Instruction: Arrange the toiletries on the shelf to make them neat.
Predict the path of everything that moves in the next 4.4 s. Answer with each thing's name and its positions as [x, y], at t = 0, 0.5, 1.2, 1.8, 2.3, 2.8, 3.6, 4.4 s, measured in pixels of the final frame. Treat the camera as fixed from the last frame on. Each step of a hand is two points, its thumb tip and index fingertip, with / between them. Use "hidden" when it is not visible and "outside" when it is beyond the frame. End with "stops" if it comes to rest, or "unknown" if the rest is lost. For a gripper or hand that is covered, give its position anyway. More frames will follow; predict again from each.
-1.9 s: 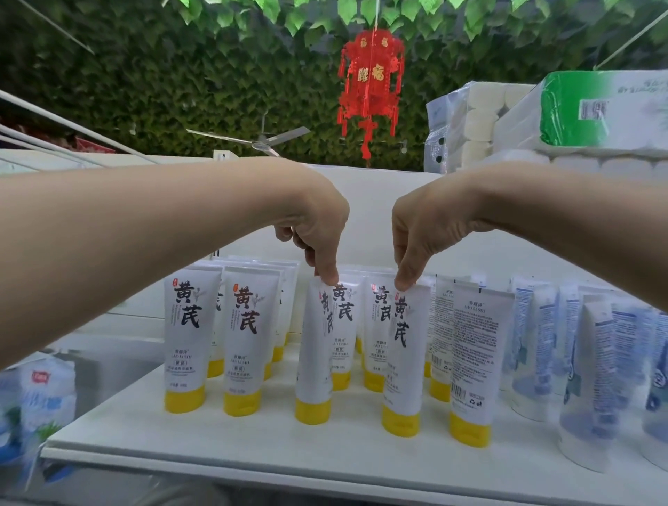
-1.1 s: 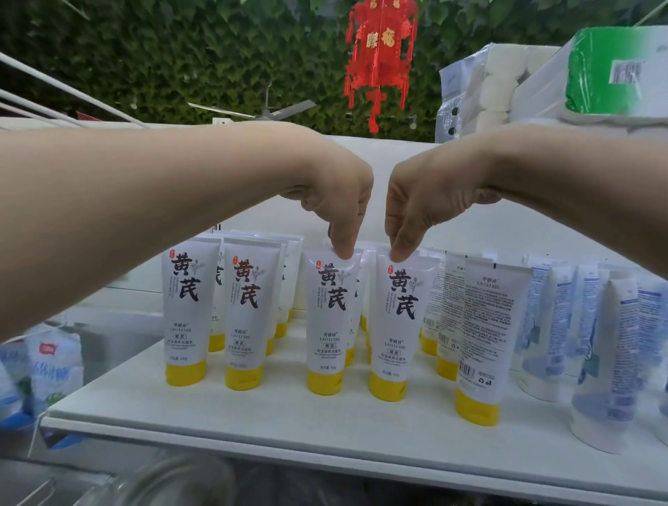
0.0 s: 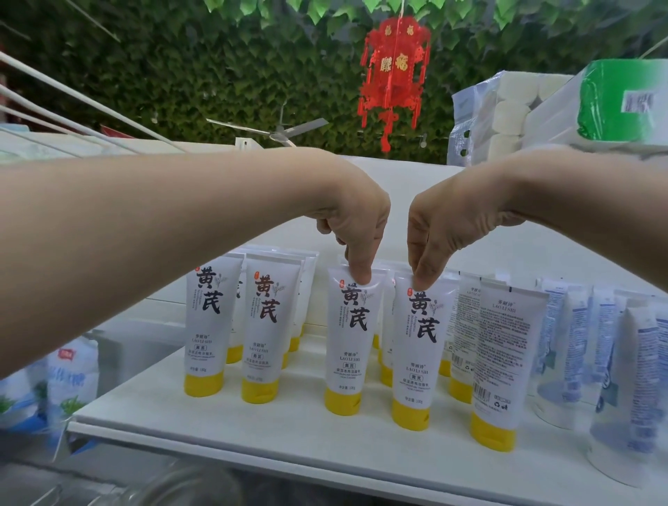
white tube with yellow cap: hidden hidden hidden [366, 316] [363, 317] [361, 319] [359, 320] [360, 275]
left hand: [368, 284]/[361, 267] [366, 284]/[362, 265] [377, 251]/[364, 244] [369, 266]/[362, 258] [353, 270]/[349, 262] [352, 270]/[348, 259] [358, 270]/[353, 262] [368, 259]/[358, 253]
right hand: [411, 294]/[415, 284] [414, 288]/[415, 278] [405, 262]/[402, 255] [407, 268]/[403, 264] [405, 273]/[406, 267] [405, 275]/[407, 267] [407, 276]/[409, 268] [401, 262]/[404, 257]

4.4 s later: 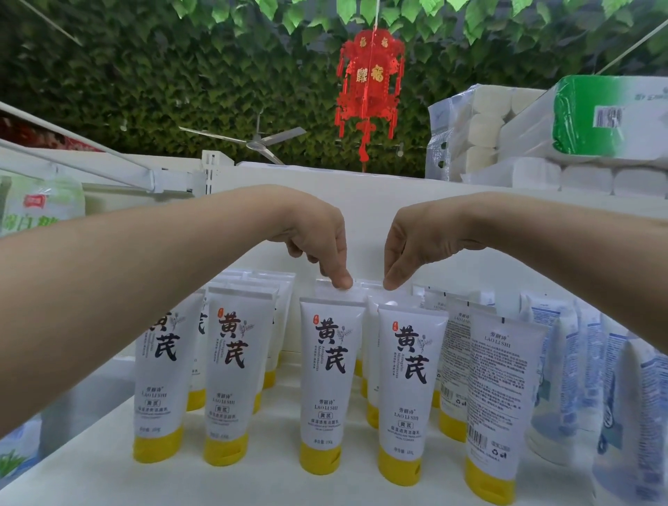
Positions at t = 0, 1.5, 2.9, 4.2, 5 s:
left hand: [349, 285]/[338, 278] [323, 287]/[320, 280] [330, 288]/[327, 283] [336, 288]/[333, 283] [333, 279]/[329, 272]
right hand: [384, 288]/[388, 281] [373, 289]/[374, 283] stops

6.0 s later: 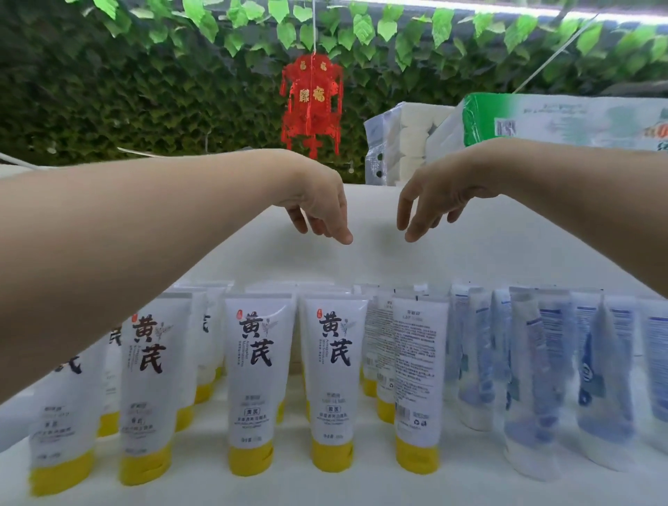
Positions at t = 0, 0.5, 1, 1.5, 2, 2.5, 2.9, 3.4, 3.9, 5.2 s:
white tube with yellow cap: [371, 341] [371, 341] [371, 341] [371, 341] [371, 341] [371, 341] [371, 341] [371, 341] [371, 341] [394, 337]
white tube with yellow cap: hidden hidden [374, 286] [374, 286] [383, 283] [382, 282] [384, 281] [390, 277] [432, 270] [432, 270]
white tube with blue label: hidden [426, 325] [426, 325] [420, 325] [417, 324] [416, 323] [418, 321] [418, 319] [434, 313] [434, 313]
white tube with blue label: hidden [445, 339] [445, 339] [445, 339] [445, 339] [445, 339] [445, 339] [445, 339] [445, 339] [433, 331]
left hand: [352, 241]/[342, 235] [381, 254]/[369, 264] [396, 258]/[374, 285] [402, 254]/[381, 288] [384, 280]/[366, 280] [374, 285]/[363, 277] [377, 283]/[370, 271] [375, 282]/[369, 272] [390, 270]/[369, 271] [386, 289]/[377, 280]
right hand: [404, 242]/[400, 230] [447, 247]/[442, 244] [420, 267]/[415, 272] [410, 273]/[418, 284] [410, 278]/[411, 269] [410, 288]/[405, 270] [405, 285]/[400, 264] [405, 286]/[403, 270] [416, 265]/[432, 264] [425, 284]/[418, 277]

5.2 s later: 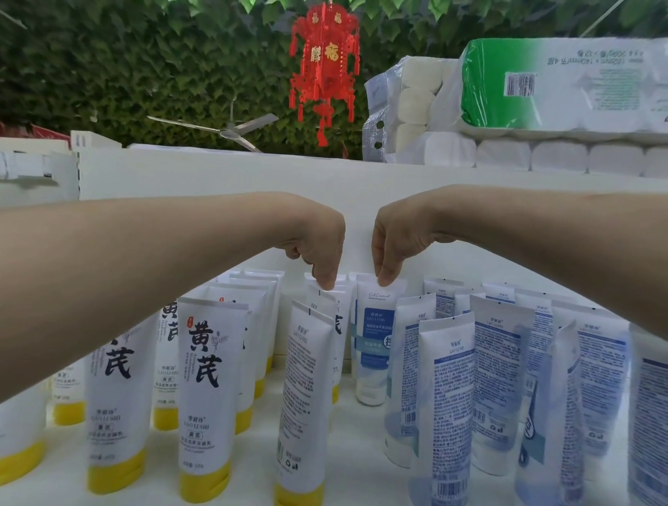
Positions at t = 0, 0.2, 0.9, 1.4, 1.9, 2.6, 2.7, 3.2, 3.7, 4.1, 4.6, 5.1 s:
white tube with yellow cap: [323, 307] [323, 307] [323, 307] [323, 307] [323, 307] [332, 367] [333, 369] [336, 368] stops
white tube with blue label: [406, 378] [406, 378] [406, 378] [406, 378] [406, 378] [392, 370] [387, 370] [385, 366] [386, 369] stops
left hand: [332, 285]/[329, 272] [332, 285]/[329, 272] [332, 284]/[330, 273] [341, 274]/[324, 269] [342, 282]/[308, 279] [336, 297]/[320, 284] [336, 296]/[329, 286] [333, 295]/[331, 290] [339, 299]/[337, 292] [349, 287]/[341, 279] [362, 255]/[352, 235] [360, 239]/[314, 246]
right hand: [379, 281]/[377, 272] [378, 284]/[376, 271] [376, 286]/[376, 274] [370, 275]/[378, 266] [389, 283]/[430, 282] [389, 302]/[400, 290] [388, 300]/[393, 282] [384, 295]/[385, 284] [385, 301]/[389, 293] [381, 290]/[382, 279] [374, 261]/[368, 237] [368, 253]/[411, 256]

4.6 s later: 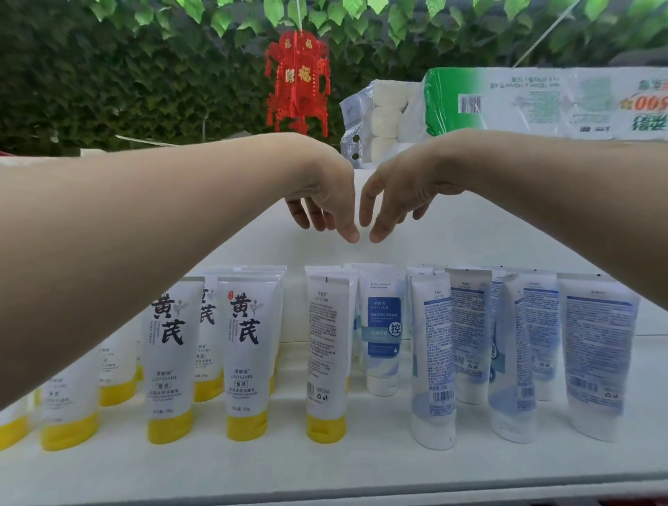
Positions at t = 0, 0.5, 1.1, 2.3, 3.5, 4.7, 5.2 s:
white tube with blue label: [433, 360] [433, 360] [414, 351] [399, 350] [398, 344] stops
left hand: [359, 239]/[349, 226] [360, 224]/[324, 232] [343, 286]/[313, 274] [340, 288]/[337, 280] [337, 283]/[331, 271] [365, 230]/[362, 220] [445, 221]/[436, 214]
right hand: [369, 244]/[362, 227] [369, 231]/[400, 232] [407, 283]/[429, 279] [395, 281]/[394, 267] [390, 279]/[388, 262] [401, 234]/[393, 221] [484, 214]/[473, 202]

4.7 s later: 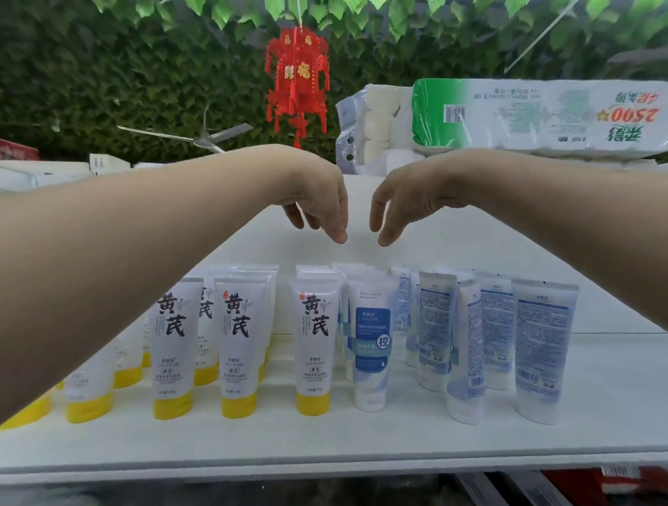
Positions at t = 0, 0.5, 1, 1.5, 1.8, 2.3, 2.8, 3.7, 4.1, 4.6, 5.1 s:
white tube with blue label: hidden [451, 296] [451, 296] [451, 296] [451, 296] [456, 302] [447, 302] [440, 302] [438, 300] [436, 297] [454, 295]
left hand: [345, 237]/[344, 228] [421, 228]/[414, 221] [430, 238]/[417, 241] [425, 251]/[407, 265] [432, 250]/[414, 267] [422, 256]/[408, 254] [412, 264]/[402, 255] [409, 262]/[397, 252] [409, 261]/[398, 252] [407, 265]/[397, 254] [445, 251]/[435, 252]
right hand: [377, 242]/[372, 229] [456, 223]/[448, 211] [459, 236]/[452, 230] [438, 254]/[443, 265] [441, 252]/[450, 265] [458, 265]/[454, 263] [448, 266]/[442, 261] [436, 266]/[435, 259] [434, 265]/[433, 258] [431, 267]/[434, 260] [453, 251]/[458, 256]

